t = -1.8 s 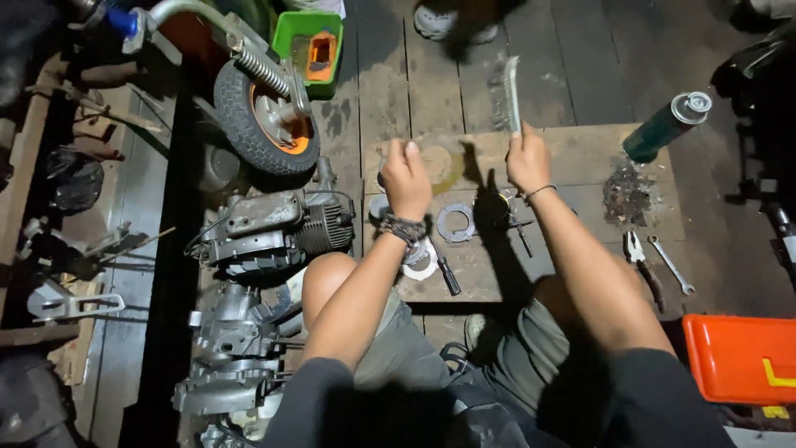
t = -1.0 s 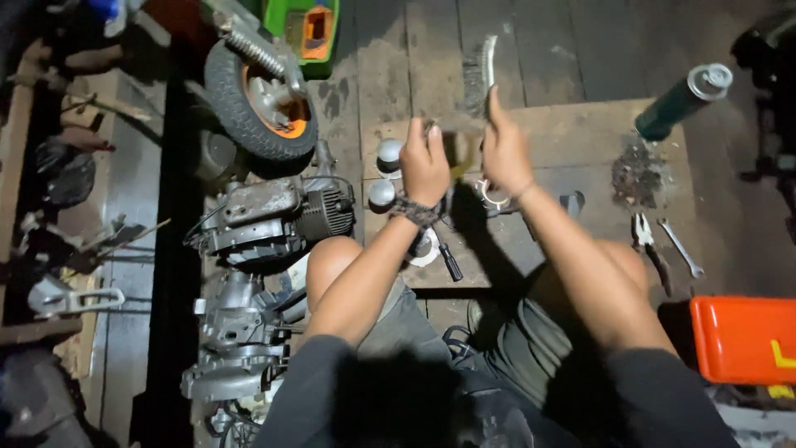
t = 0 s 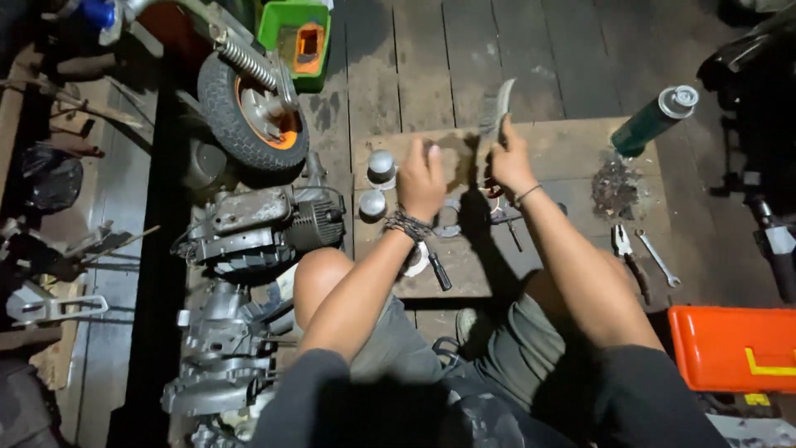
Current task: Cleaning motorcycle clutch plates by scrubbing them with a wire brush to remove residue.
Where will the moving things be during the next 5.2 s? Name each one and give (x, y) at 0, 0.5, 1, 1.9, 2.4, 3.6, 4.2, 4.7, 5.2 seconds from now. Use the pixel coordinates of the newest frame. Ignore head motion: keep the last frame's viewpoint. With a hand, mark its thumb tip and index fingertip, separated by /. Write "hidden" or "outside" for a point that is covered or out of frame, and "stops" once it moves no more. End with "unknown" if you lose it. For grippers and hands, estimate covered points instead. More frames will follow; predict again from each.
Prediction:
wire brush with white handle: (495, 124) (496, 141) (520, 118) (532, 126) (527, 116) (479, 152) (521, 148) (558, 150) (545, 162)
yellowish clutch plate ring: (450, 163) (456, 164) (436, 145) (445, 161) (445, 156) (466, 173) (491, 174) (507, 161) (504, 192)
left hand: (432, 148)/(435, 151) (444, 146)/(438, 144) (425, 127)/(415, 119) (429, 136)/(419, 133) (434, 137)/(421, 129) (460, 158)/(452, 157) (481, 149)/(478, 152) (491, 145)/(489, 145) (479, 180)/(470, 168)
right hand: (493, 146)/(504, 115) (492, 163)/(493, 140) (518, 140)/(531, 109) (527, 145)/(543, 121) (524, 134)/(539, 107) (481, 179)/(486, 147) (524, 161)/(521, 138) (550, 166)/(567, 151) (527, 189)/(557, 162)

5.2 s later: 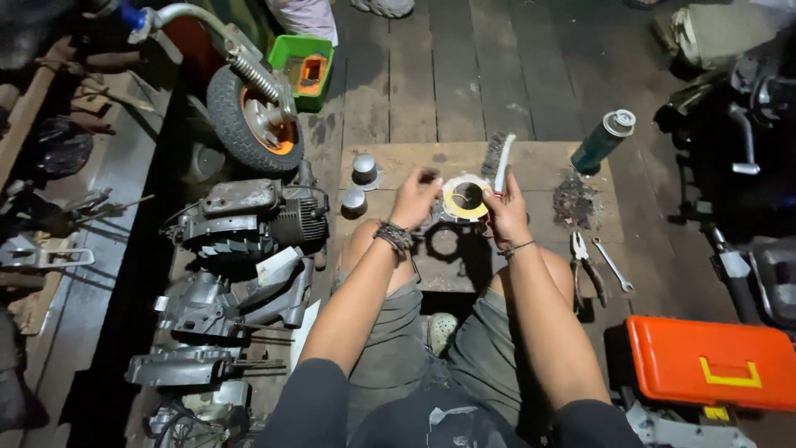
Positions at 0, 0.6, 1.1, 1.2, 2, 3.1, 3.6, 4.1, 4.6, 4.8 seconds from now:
wire brush with white handle: (500, 171) (501, 175) (503, 175) (505, 175) (508, 178) (491, 166) (485, 180) (471, 181) (493, 183) (457, 177)
yellowish clutch plate ring: (466, 197) (466, 200) (467, 201) (467, 201) (471, 205) (447, 191) (434, 185) (434, 196) (447, 202) (446, 204)
left hand: (441, 179)/(435, 172) (339, 367)/(327, 361) (340, 344)/(328, 339) (338, 349)/(327, 348) (359, 337)/(350, 332) (429, 181)/(435, 195) (415, 173)/(421, 181) (417, 177)/(418, 180) (436, 186)/(433, 198) (436, 189)/(434, 203)
right hand: (485, 193)/(511, 172) (484, 197)/(508, 170) (488, 193)/(518, 172) (487, 194)/(517, 172) (490, 198)/(521, 176) (484, 185)/(503, 169) (485, 199)/(493, 179) (471, 210)/(475, 183) (487, 203)/(497, 183) (463, 214)/(465, 182)

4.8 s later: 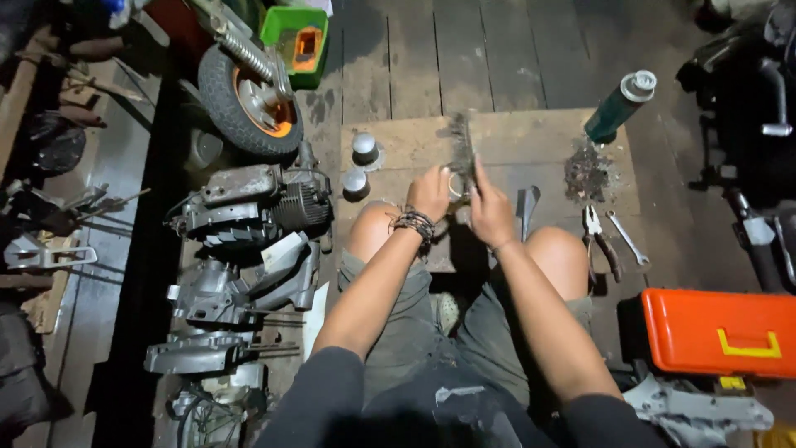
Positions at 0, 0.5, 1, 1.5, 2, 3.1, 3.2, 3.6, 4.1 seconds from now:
wire brush with white handle: (466, 154) (482, 153) (506, 150) (504, 147) (487, 143) (460, 153) (478, 160) (477, 162) (495, 151)
yellowish clutch plate ring: (455, 184) (461, 189) (455, 192) (437, 188) (428, 174) (439, 187) (440, 184) (449, 191) (465, 191)
left hand: (444, 168)/(442, 183) (447, 178)/(442, 186) (443, 172)/(445, 183) (417, 166)/(427, 181) (405, 160)/(415, 175) (430, 172)/(427, 189) (418, 169)/(425, 186) (438, 184)/(433, 190) (453, 183)/(450, 185)
right hand: (474, 194)/(476, 159) (485, 190)/(490, 157) (504, 180)/(516, 148) (499, 186)/(511, 152) (485, 189)/(492, 158) (471, 196)/(471, 162) (480, 188)/(483, 165) (479, 189)/(482, 163) (492, 180)/(503, 152)

